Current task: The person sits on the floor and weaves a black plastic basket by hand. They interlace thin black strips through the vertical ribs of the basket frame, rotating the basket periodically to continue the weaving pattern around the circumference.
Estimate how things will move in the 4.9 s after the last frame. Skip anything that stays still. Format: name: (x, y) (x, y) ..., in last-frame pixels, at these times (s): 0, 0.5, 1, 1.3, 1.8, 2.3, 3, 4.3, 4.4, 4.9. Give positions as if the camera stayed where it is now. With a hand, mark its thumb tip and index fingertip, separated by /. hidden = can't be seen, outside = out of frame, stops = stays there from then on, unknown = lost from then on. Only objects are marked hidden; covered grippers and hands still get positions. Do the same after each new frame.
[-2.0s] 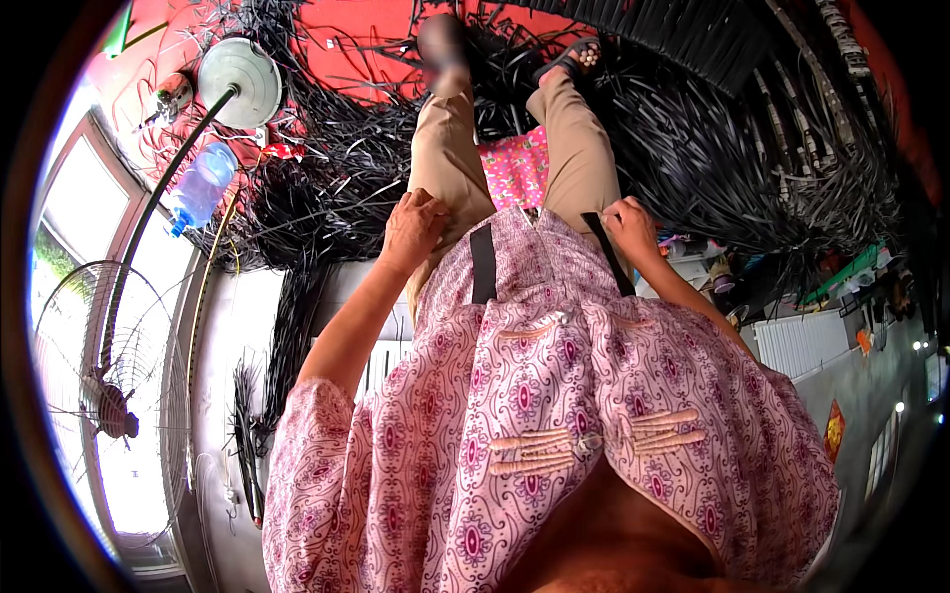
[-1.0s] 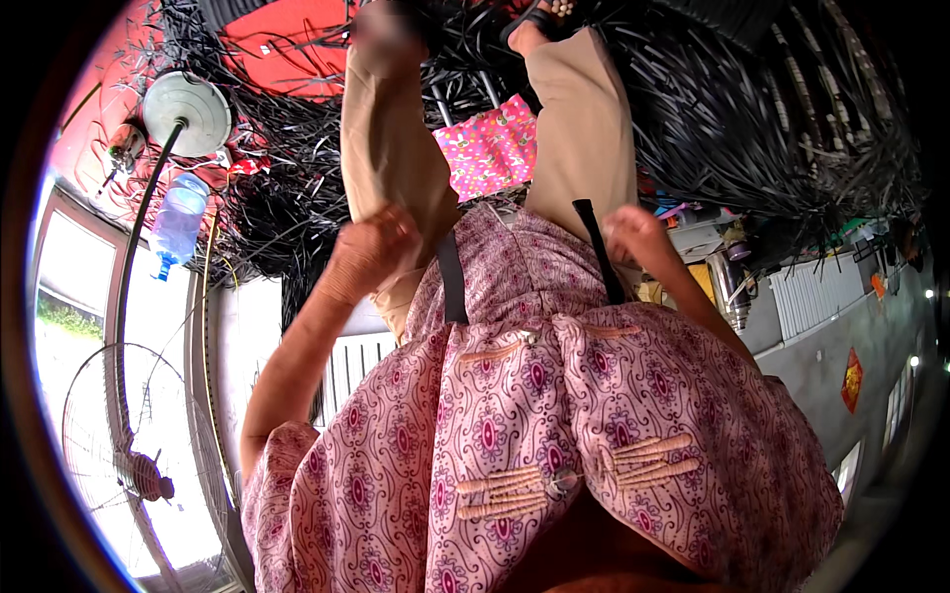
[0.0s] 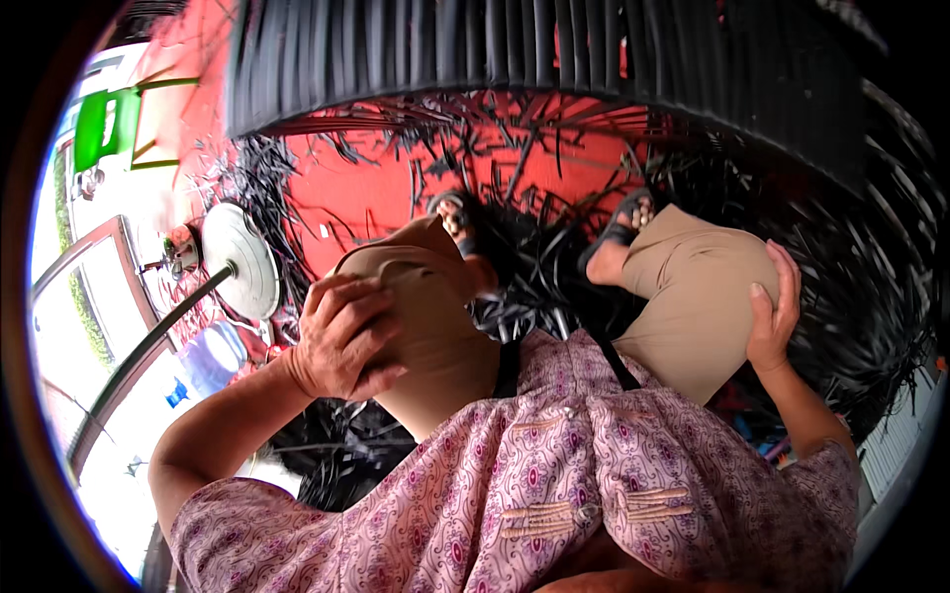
pair of thin black plastic strips: hidden hidden hidden hidden hidden hidden (411, 440) (573, 378) (573, 366) (626, 369)
left hand: (400, 362)/(386, 315) (376, 379)/(356, 348) (433, 424)/(447, 419) (433, 429)/(440, 421) (453, 431)/(442, 427) (453, 436)/(449, 435) (417, 461)/(418, 461) (546, 417)/(559, 404) (561, 390)/(568, 387) (587, 372)/(574, 381)
right hand: (760, 286)/(770, 248) (724, 233)/(758, 191) (460, 5)/outside (499, 10)/outside (486, 20)/outside (476, 78)/(468, 13) (459, 183)/(439, 153) (557, 390)/(493, 335) (593, 405)/(544, 331) (752, 317)/(730, 304)

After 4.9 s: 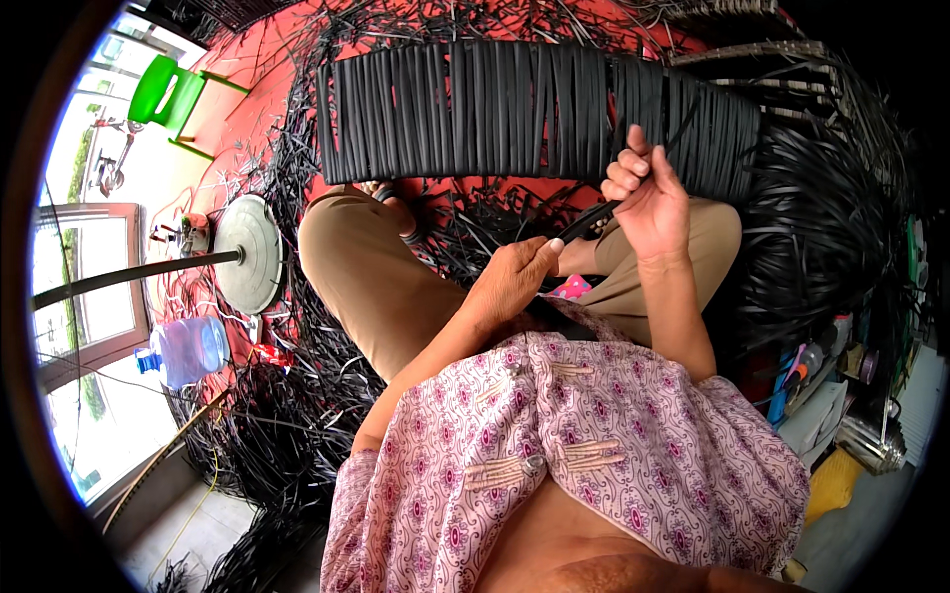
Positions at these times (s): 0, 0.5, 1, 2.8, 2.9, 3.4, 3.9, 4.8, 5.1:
black woven plastic basket: (534, 114) (534, 114) (534, 114) (534, 114) (534, 114) (534, 114) (534, 114) (548, 115) (508, 122)
pair of thin black plastic strips: (586, 222) (644, 254) (626, 261) (556, 262) (558, 266) (553, 266) (569, 255) (606, 307) (606, 312)
left hand: (557, 241)/(549, 273) (518, 316)/(503, 319) (347, 314)/(349, 323) (530, 235)/(533, 229) (529, 234)/(532, 230) (526, 229)/(526, 212) (550, 235)/(555, 229) (315, 95)/(332, 104) (260, 118)/(273, 136)
right hand: (663, 148)/(634, 129) (817, 171)/(804, 176) (925, 224)/(920, 210) (570, 280)/(569, 315) (561, 292)/(565, 320) (559, 295)/(561, 308) (574, 261)/(565, 264) (755, 133)/(746, 131) (741, 127)/(730, 127)

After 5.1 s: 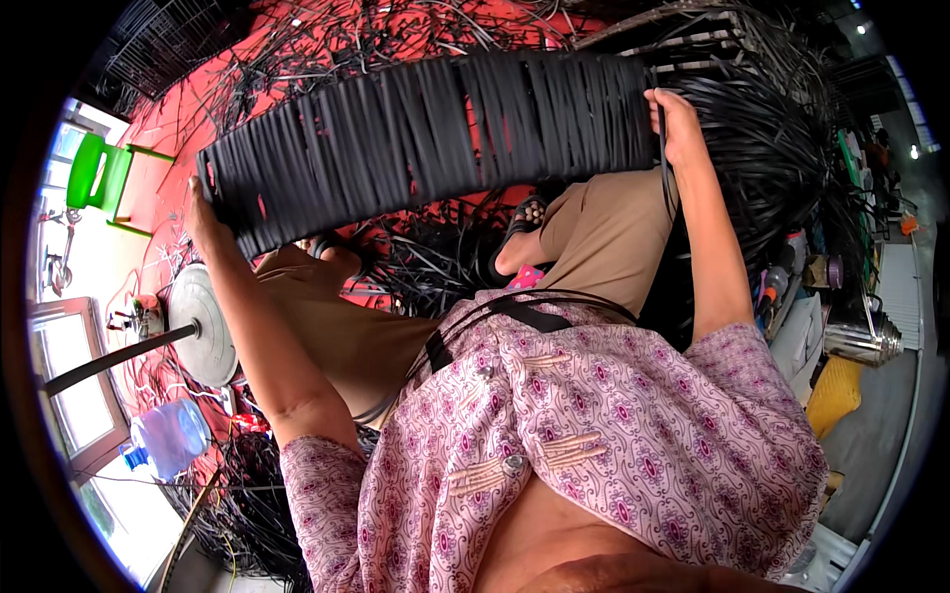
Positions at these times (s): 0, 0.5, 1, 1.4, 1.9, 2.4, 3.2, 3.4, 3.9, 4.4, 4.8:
black woven plastic basket: (430, 133) (419, 207) (417, 221) (496, 195) (494, 199) (481, 203) (480, 200) (480, 199) (477, 206) (484, 196) (474, 194)
pair of thin black plastic strips: (564, 296) (564, 298) (564, 297) (591, 289) (591, 290) (589, 290) (587, 297) (588, 299) (587, 297) (591, 295) (590, 290)
left hand: (193, 176)/(207, 193) (166, 232)/(179, 230) (167, 238)/(169, 249) (473, 122)/(472, 117) (569, 154)/(553, 163) (546, 140)/(538, 142) (551, 153)/(544, 154) (548, 149)/(542, 147) (549, 145)/(540, 141) (551, 143)/(550, 145) (531, 158)/(529, 156)
right hand: (655, 90)/(644, 93) (617, 187)/(604, 192) (595, 221)/(581, 233) (603, 215)/(591, 227) (705, 113)/(689, 109) (588, 145)/(573, 143) (588, 151)/(577, 149) (580, 159)/(575, 163) (580, 163)/(578, 165) (570, 156)/(564, 156) (600, 153)/(601, 162)

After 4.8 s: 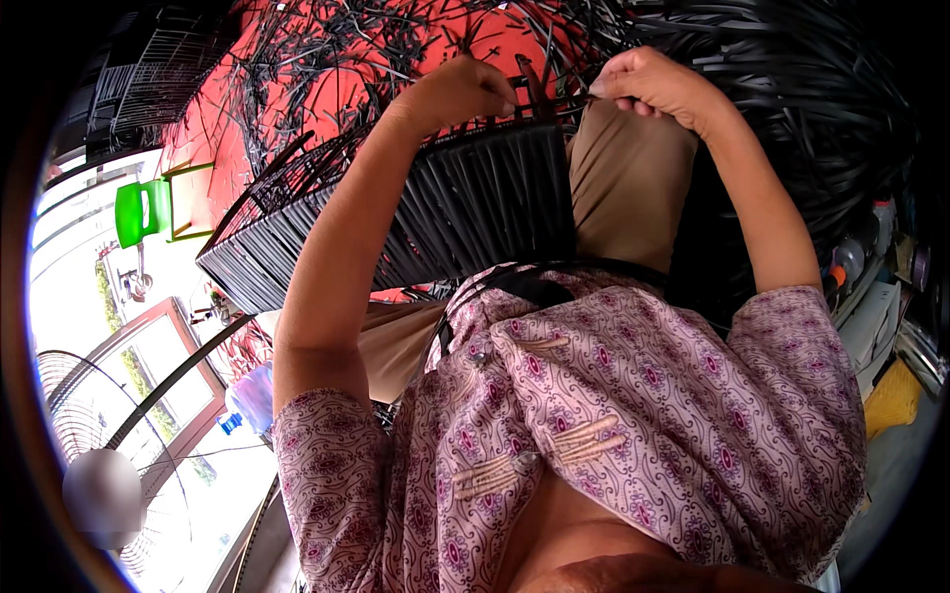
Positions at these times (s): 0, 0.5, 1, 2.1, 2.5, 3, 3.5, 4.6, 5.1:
black woven plastic basket: (419, 190) (407, 192) (400, 195) (384, 203) (389, 205) stops
pair of thin black plastic strips: (594, 264) (585, 264) (583, 263) (564, 263) (563, 263) (552, 262) (546, 264) (560, 260) (568, 263)
left hand: (505, 110)/(507, 105) (482, 105)/(493, 97) (443, 122)/(454, 114) (374, 134)/(389, 129) (365, 153)/(378, 143) (354, 154)/(372, 145) (335, 166)/(348, 156) (306, 180)/(316, 172) (302, 183)/(315, 177)
right hand: (592, 88)/(600, 96) (571, 98)/(579, 106) (559, 94)/(569, 100) (565, 97)/(585, 114) (589, 83)/(605, 98) (573, 90)/(594, 102) (586, 94)/(595, 104) stops

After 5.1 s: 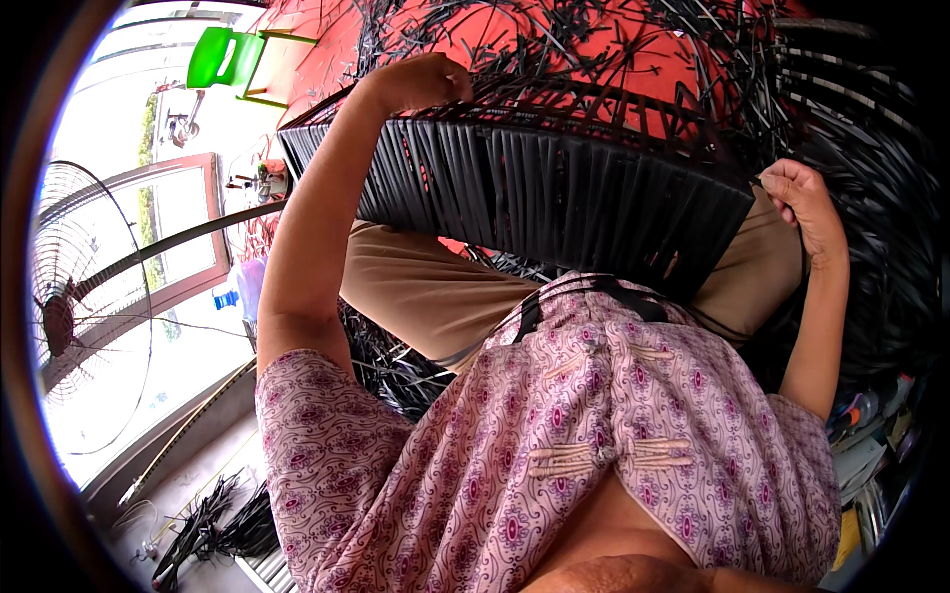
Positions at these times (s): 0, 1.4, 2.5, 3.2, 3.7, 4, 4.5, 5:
black woven plastic basket: (527, 173) (512, 176) (514, 176) (518, 178) (519, 173) (517, 172) (502, 171) (502, 174)
pair of thin black plastic strips: (683, 307) (763, 312) (761, 313) (754, 303) (756, 297) (757, 297) (746, 301) (754, 295)
left hand: (448, 99)/(462, 100) (404, 107)/(424, 106) (388, 109)/(402, 107) (366, 107)/(379, 102) (368, 114)/(374, 112) (365, 110)/(376, 104) (344, 112)/(357, 108) (340, 123)/(352, 114)
right hand: (764, 177)/(765, 183) (761, 171)/(762, 180) (771, 180)/(773, 202) (793, 183)/(786, 187) (785, 177)/(782, 181) (784, 178)/(780, 181) (773, 182)/(768, 181) (787, 186)/(779, 185)

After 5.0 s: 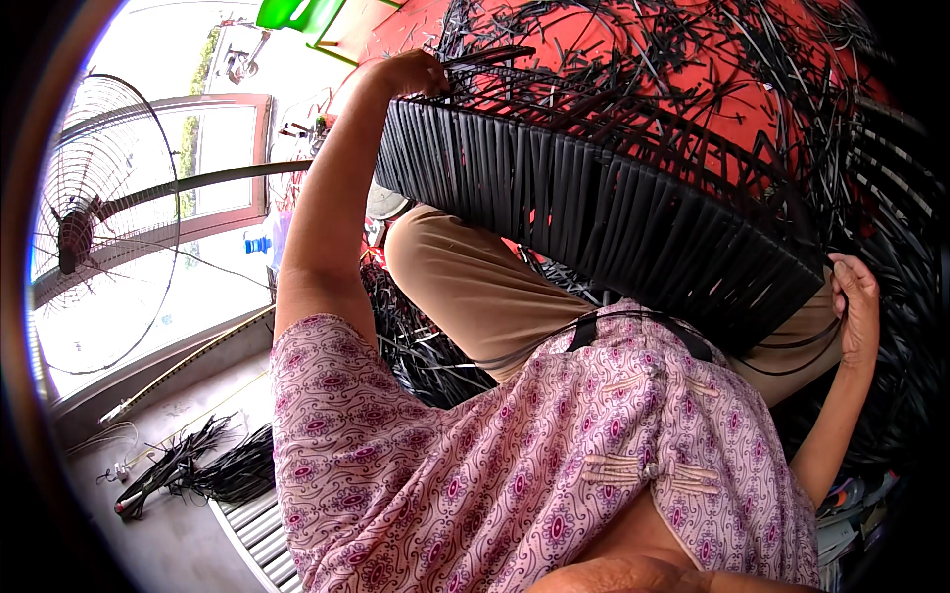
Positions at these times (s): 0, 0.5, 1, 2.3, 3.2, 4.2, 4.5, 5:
black woven plastic basket: (597, 188) (597, 188) (595, 189) (593, 186) (594, 196) (574, 191) stops
pair of thin black plastic strips: (794, 353) (795, 353) (793, 351) (791, 337) (784, 351) (793, 327) stops
left hand: (432, 95)/(444, 89) (431, 103)/(439, 100) (431, 90)/(436, 85) (415, 96)/(401, 95) (407, 86)/(401, 86) (369, 99)/(363, 98) (391, 91)/(376, 94) (395, 84)/(376, 95)
right hand: (839, 261)/(832, 258) (840, 259)/(833, 255) (827, 251)/(823, 247) (828, 257)/(825, 251) (835, 287)/(831, 282) (827, 258)/(824, 248) stops

